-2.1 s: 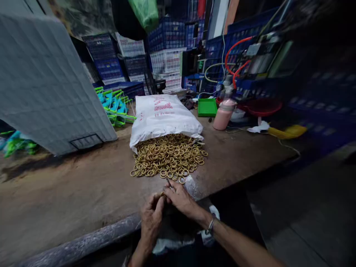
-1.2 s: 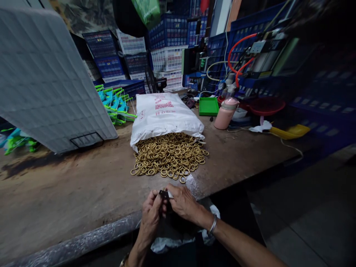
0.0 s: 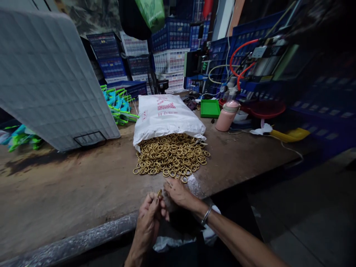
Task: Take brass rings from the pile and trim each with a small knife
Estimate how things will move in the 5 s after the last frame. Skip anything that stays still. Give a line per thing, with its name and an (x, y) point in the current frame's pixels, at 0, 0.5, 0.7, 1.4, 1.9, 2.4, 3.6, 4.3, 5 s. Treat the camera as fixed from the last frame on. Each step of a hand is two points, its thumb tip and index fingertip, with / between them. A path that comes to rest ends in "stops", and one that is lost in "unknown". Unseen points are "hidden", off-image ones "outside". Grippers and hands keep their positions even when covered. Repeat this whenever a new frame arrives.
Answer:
small knife with white-wrapped handle: (169, 183) (170, 184) (169, 186) (166, 186) (165, 180) (164, 191) (164, 174) (162, 176) (161, 179)
brass ring: hidden (162, 195) (161, 196) (158, 195) (158, 192) (156, 188) hidden hidden hidden
left hand: (159, 197)/(161, 200) (155, 194)/(157, 200) (157, 194)/(157, 192) (159, 193)/(158, 194) (159, 192)/(159, 190) (157, 190)/(156, 188) (157, 189)/(156, 186) (155, 183)/(156, 186) (156, 187)/(157, 192)
right hand: (166, 185)/(165, 190) (162, 185)/(163, 190) (162, 187)/(162, 192) (159, 189)/(157, 189) (158, 182)/(160, 189) (170, 192)/(163, 191) (170, 175)/(166, 173) (158, 179)/(162, 187) (156, 180)/(160, 186)

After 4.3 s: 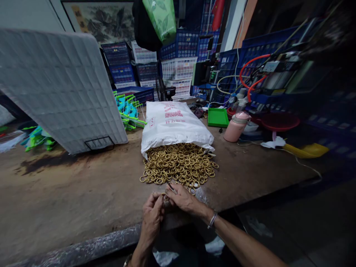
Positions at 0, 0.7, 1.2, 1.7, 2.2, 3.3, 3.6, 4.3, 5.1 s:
small knife with white-wrapped handle: (171, 187) (170, 190) (169, 197) (170, 189) (158, 182) (167, 190) (167, 195) (157, 181) (173, 181)
brass ring: (165, 197) (164, 198) (163, 196) (166, 201) (155, 215) hidden hidden hidden hidden
brass ring: hidden hidden hidden hidden hidden (162, 196) (162, 194) (151, 213) hidden
left hand: (163, 195)/(164, 197) (165, 199)/(165, 204) (164, 198)/(164, 201) (167, 201)/(167, 209) (155, 197)/(159, 197) (162, 196)/(162, 202) (160, 194)/(160, 199) (151, 198)/(154, 203) (156, 195)/(156, 200)
right hand: (166, 190)/(170, 199) (164, 191)/(168, 197) (175, 202)/(168, 200) (176, 194)/(172, 191) (163, 185)/(160, 180) (162, 191)/(163, 196) (170, 198)/(164, 197) (162, 185)/(157, 178) (166, 181)/(167, 187)

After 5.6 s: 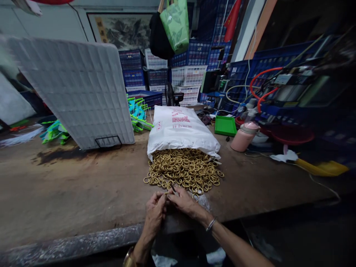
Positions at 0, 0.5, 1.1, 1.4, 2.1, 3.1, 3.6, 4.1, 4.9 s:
small knife with white-wrapped handle: (174, 189) (173, 190) (172, 192) (172, 194) (172, 188) (170, 191) (173, 192) (164, 202) (168, 191)
brass ring: (167, 194) (166, 196) (164, 199) (163, 198) (165, 200) (164, 200) (161, 197) (160, 197) (158, 199)
right hand: (168, 194)/(170, 198) (168, 194)/(169, 197) (167, 194)/(166, 198) (165, 194)/(163, 197) (166, 195)/(169, 198) (164, 195)/(165, 202) (169, 194)/(167, 196) (170, 206)/(165, 202) (160, 194)/(161, 204)

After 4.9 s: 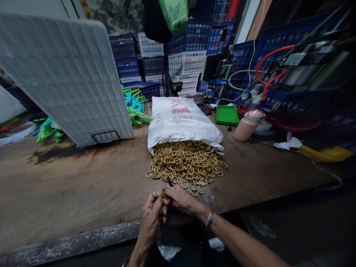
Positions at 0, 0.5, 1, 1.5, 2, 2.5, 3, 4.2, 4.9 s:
small knife with white-wrapped handle: (171, 185) (170, 189) (170, 192) (170, 188) (171, 186) (166, 198) (174, 179) (172, 186) (173, 190)
brass ring: (162, 194) (161, 197) (160, 197) (162, 198) (164, 196) (162, 196) (159, 207) hidden hidden
left hand: (162, 196)/(164, 199) (159, 198)/(162, 203) (159, 199)/(157, 196) (162, 198)/(163, 200) (162, 197)/(162, 202) (162, 198)/(163, 202) (158, 199)/(161, 202) (161, 194)/(163, 197) (165, 199)/(165, 201)
right hand: (164, 189)/(166, 198) (162, 197)/(163, 198) (163, 196)/(164, 200) (163, 193)/(165, 199) (167, 190)/(165, 195) (172, 202)/(166, 200) (177, 182)/(174, 178) (165, 188)/(165, 193) (167, 191)/(169, 197)

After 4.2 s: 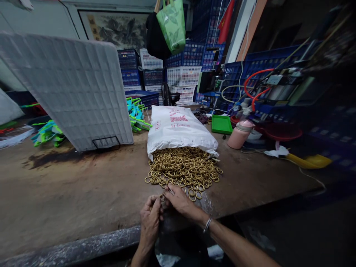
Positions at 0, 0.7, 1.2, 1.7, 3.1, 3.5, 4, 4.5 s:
small knife with white-wrapped handle: (171, 191) (172, 195) (169, 204) (172, 196) (172, 194) (181, 197) (183, 208) (184, 202)
brass ring: (162, 198) (165, 202) (167, 200) (171, 209) hidden hidden hidden hidden
brass ring: hidden hidden hidden hidden hidden (173, 211) (175, 216) (179, 215)
left hand: (161, 198)/(162, 201) (165, 202)/(164, 205) (166, 201)/(165, 202) (172, 213)/(171, 219) unknown
right hand: (165, 192)/(164, 198) (166, 195)/(168, 202) (175, 208)/(168, 204) (180, 202)/(174, 195) (176, 198)/(171, 194) (177, 208)/(175, 207) (176, 212)/(179, 216) (178, 207)/(179, 215)

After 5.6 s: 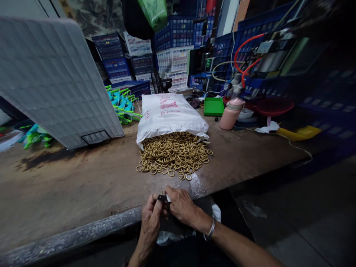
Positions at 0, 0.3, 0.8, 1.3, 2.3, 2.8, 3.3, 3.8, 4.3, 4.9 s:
small knife with white-wrapped handle: (165, 198) (167, 187) (156, 170) (164, 171) (164, 172) (160, 184) (160, 170) (154, 170) (165, 171) (164, 176)
brass ring: (161, 197) (166, 205) hidden hidden hidden hidden hidden hidden hidden hidden
brass ring: hidden hidden hidden (159, 176) (157, 181) (155, 183) (154, 192) (149, 197) hidden hidden
left hand: (163, 198)/(163, 202) (165, 204)/(167, 212) (152, 197)/(155, 196) (153, 183)/(153, 180) (155, 182)/(157, 188) (155, 182)/(156, 187) (154, 187)/(158, 192) (149, 187)/(151, 189) (158, 188)/(158, 182) (157, 183)/(158, 189)
right hand: (172, 201)/(166, 197) (174, 191)/(168, 187) (162, 171)/(158, 167) (161, 173)/(158, 172) (160, 176)/(159, 180) (166, 188)/(160, 186) (165, 174)/(160, 170) (160, 173)/(156, 169) (161, 181)/(160, 180) (158, 181)/(160, 186)

